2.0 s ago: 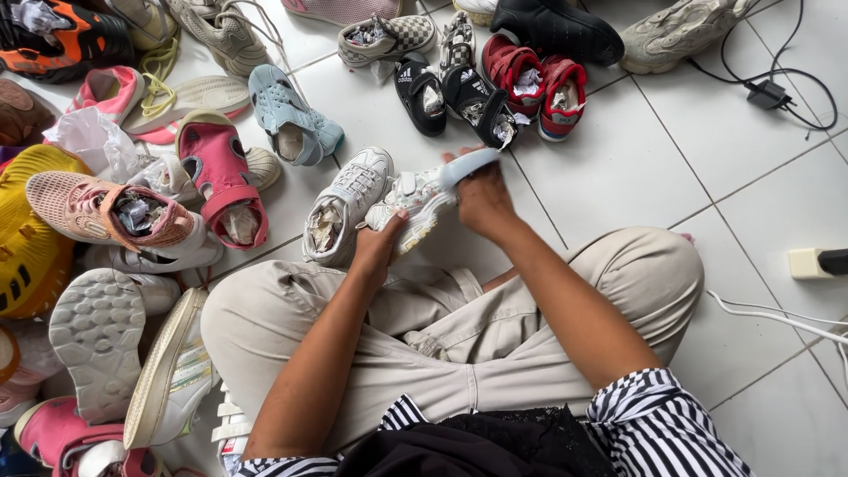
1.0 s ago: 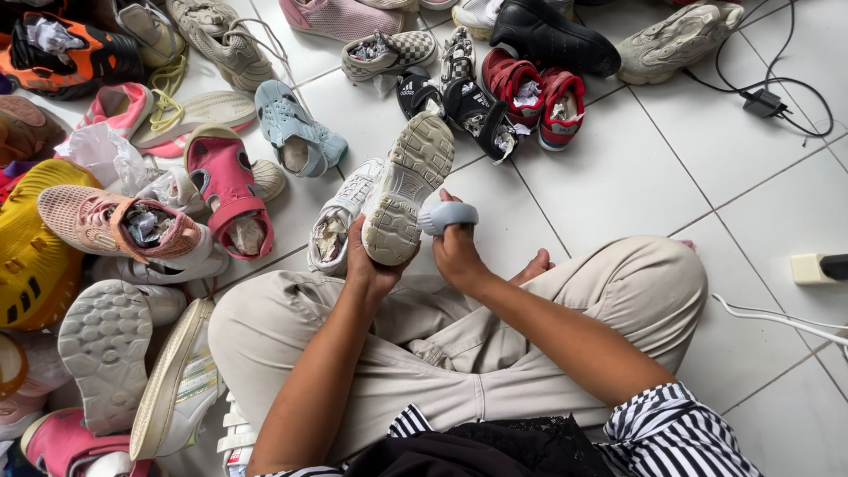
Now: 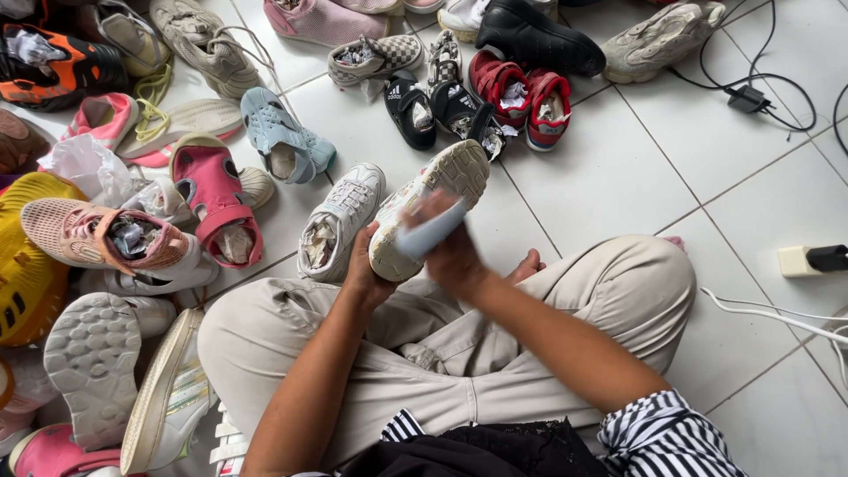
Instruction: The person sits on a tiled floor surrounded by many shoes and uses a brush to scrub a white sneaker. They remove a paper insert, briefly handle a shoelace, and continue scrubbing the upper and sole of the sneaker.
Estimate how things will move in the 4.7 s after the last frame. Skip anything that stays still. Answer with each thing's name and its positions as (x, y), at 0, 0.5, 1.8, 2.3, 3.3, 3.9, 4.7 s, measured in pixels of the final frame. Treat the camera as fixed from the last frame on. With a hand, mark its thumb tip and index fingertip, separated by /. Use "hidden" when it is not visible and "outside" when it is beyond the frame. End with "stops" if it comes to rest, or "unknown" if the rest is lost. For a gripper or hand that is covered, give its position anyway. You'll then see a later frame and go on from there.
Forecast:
white sneaker with floral pattern: (427, 209) (433, 209) (408, 208) (409, 206) (412, 204) (411, 214) (414, 200)
light blue scrub brush: (431, 228) (405, 262) (455, 196) (422, 230) (401, 261) (479, 172) (482, 177)
left hand: (375, 220)/(402, 232) (383, 222)/(409, 226) (398, 219)/(372, 218) (394, 221)/(368, 214) (385, 231)/(357, 220) (385, 237)/(362, 222) (364, 228)/(394, 226)
right hand: (405, 239)/(401, 212) (390, 267)/(371, 252) (450, 199)/(431, 186) (426, 231)/(402, 219) (387, 268)/(364, 252) (468, 174)/(459, 169) (463, 188)/(476, 165)

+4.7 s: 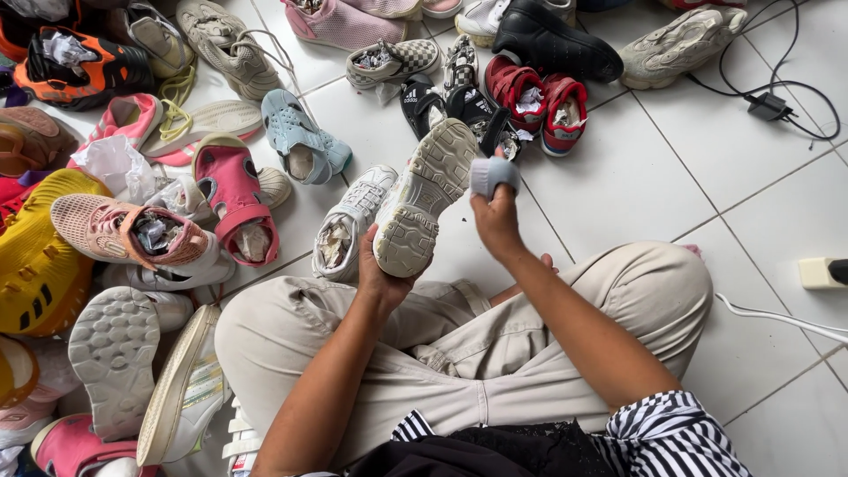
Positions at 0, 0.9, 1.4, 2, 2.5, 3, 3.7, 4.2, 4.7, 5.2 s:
white sneaker with floral pattern: (424, 197) (420, 207) (426, 213) (425, 219) (414, 214) (420, 213) (406, 219) (432, 219) (445, 244) (443, 240)
light blue scrub brush: (493, 175) (466, 190) (492, 175) (457, 210) (435, 226) (419, 251) (451, 202) (492, 172) (485, 181) (485, 182)
left hand: (375, 224)/(404, 223) (375, 226)/(402, 230) (381, 225)/(407, 237) (389, 224)/(405, 240) (406, 227)/(371, 229) (400, 227)/(368, 225) (410, 216)/(381, 213) (418, 272)/(408, 240) (438, 275)/(453, 277) (422, 267)/(440, 263)
right hand: (473, 186)/(487, 163) (454, 192)/(444, 169) (483, 181)/(476, 154) (443, 209)/(431, 188) (425, 234)/(406, 216) (408, 262)/(384, 240) (444, 209)/(435, 196) (493, 195)/(481, 171) (481, 201)/(479, 196) (485, 201)/(485, 201)

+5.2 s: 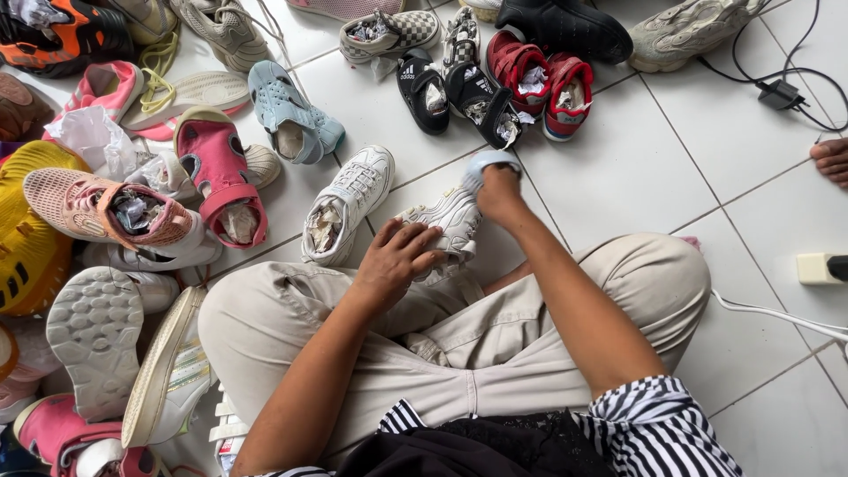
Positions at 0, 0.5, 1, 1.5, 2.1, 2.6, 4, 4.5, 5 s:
white sneaker with floral pattern: (445, 228) (445, 218) (414, 193) (425, 202) (419, 207) (427, 208) (418, 211) (420, 207) (426, 210)
light blue scrub brush: (489, 167) (511, 171) (410, 245) (416, 234) (483, 167) (505, 155) (495, 164) stops
left hand: (423, 255)/(441, 251) (413, 264)/(439, 243) (393, 210)/(389, 220) (367, 209)/(392, 220) (365, 212)/(397, 222) (366, 214)/(400, 227) (364, 214)/(387, 225) (359, 214)/(381, 225) (378, 223)/(395, 243)
right hand: (488, 187)/(487, 187) (500, 181)/(506, 174) (398, 261)/(373, 234) (412, 242)/(384, 233) (465, 165)/(463, 144) (492, 157)/(490, 132) (484, 180)/(487, 163) (489, 191)/(491, 182) (483, 181)/(483, 175)

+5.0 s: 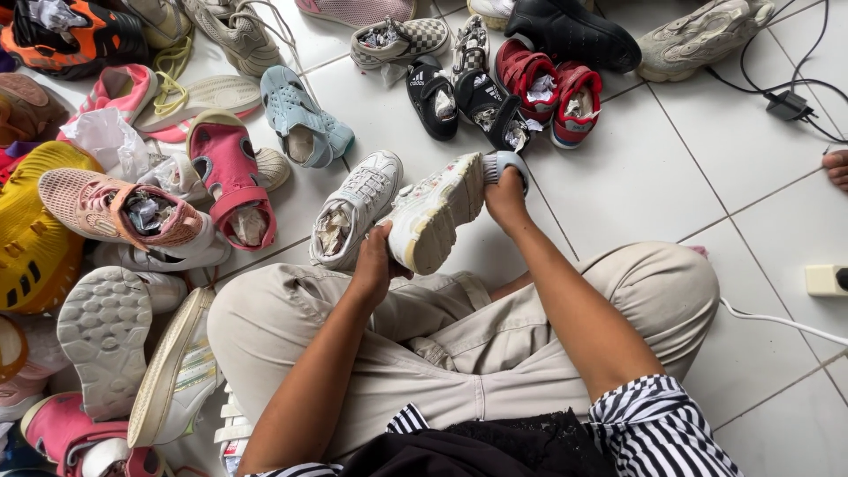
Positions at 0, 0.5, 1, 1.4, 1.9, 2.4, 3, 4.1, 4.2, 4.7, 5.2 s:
white sneaker with floral pattern: (435, 209) (429, 219) (434, 211) (424, 213) (438, 209) (462, 206) (462, 211) (438, 194) (432, 192) (439, 201) (427, 198)
light blue scrub brush: (504, 168) (490, 176) (419, 260) (478, 186) (512, 175) (527, 142) (450, 210) (505, 158) (485, 170) (478, 183) (462, 194)
left hand: (388, 221)/(404, 241) (387, 216)/(391, 244) (397, 219)/(389, 221) (400, 210)/(380, 205) (417, 215)/(397, 212) (427, 252)/(444, 215) (427, 245)/(445, 240) (431, 250)/(410, 201) (432, 242)/(401, 197) (448, 267)/(432, 223) (422, 216)/(401, 207)
right hand: (491, 182)/(491, 176) (482, 191)/(483, 176) (393, 280)/(383, 252) (470, 194)/(462, 187) (499, 190)/(504, 181) (505, 177)/(507, 143) (440, 227)/(429, 213) (502, 178)/(502, 136) (479, 191)/(477, 142) (422, 211)/(469, 193) (446, 212)/(452, 196)

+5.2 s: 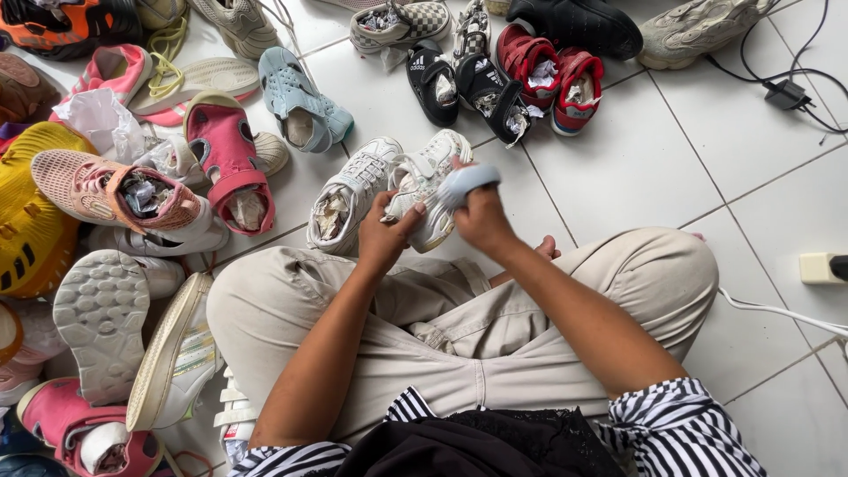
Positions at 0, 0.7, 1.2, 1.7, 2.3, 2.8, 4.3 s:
white sneaker with floral pattern: (429, 188) (424, 210) (422, 208) (418, 198) (420, 193) (412, 195) (429, 201)
light blue scrub brush: (466, 184) (444, 192) (457, 184) (465, 179) (429, 215) (401, 249) (450, 203)
left hand: (425, 207)/(402, 197) (403, 209)/(395, 211) (390, 203)/(393, 213) (383, 197)/(400, 218) (373, 202)/(397, 222) (373, 194)/(401, 208) (396, 204)/(399, 224)
right hand: (450, 203)/(456, 186) (436, 198)/(419, 193) (458, 187)/(433, 172) (458, 187)/(452, 159) (409, 226)/(407, 200) (382, 261)/(371, 235) (437, 219)/(441, 176)

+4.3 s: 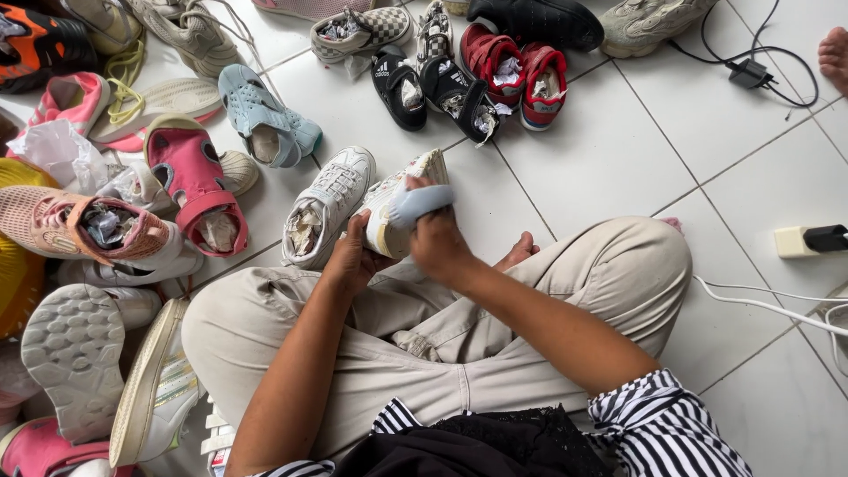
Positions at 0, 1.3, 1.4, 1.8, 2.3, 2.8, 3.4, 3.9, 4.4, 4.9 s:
white sneaker with floral pattern: (403, 203) (412, 189) (413, 187) (411, 195) (411, 195) (414, 188) (395, 185) (402, 185) (396, 197) (401, 190)
light blue scrub brush: (423, 203) (469, 147) (461, 158) (451, 176) (453, 170) (465, 164) (373, 248) (378, 239) (478, 135) (489, 158)
left hand: (369, 208)/(376, 228) (415, 253)/(399, 211) (418, 251)/(397, 210) (397, 238)/(385, 203) (315, 220)/(301, 188) (417, 255)/(372, 200) (363, 197)/(360, 204) (359, 210)/(359, 208) (340, 213)/(358, 214) (388, 242)/(354, 183)
right hand: (412, 219)/(411, 177) (469, 171)/(471, 160) (463, 182)/(462, 172) (451, 201)/(456, 189) (453, 196)/(456, 186) (447, 183)/(464, 165) (363, 260)/(337, 250) (359, 248)/(337, 239) (470, 159)/(462, 120) (487, 175)/(487, 152)

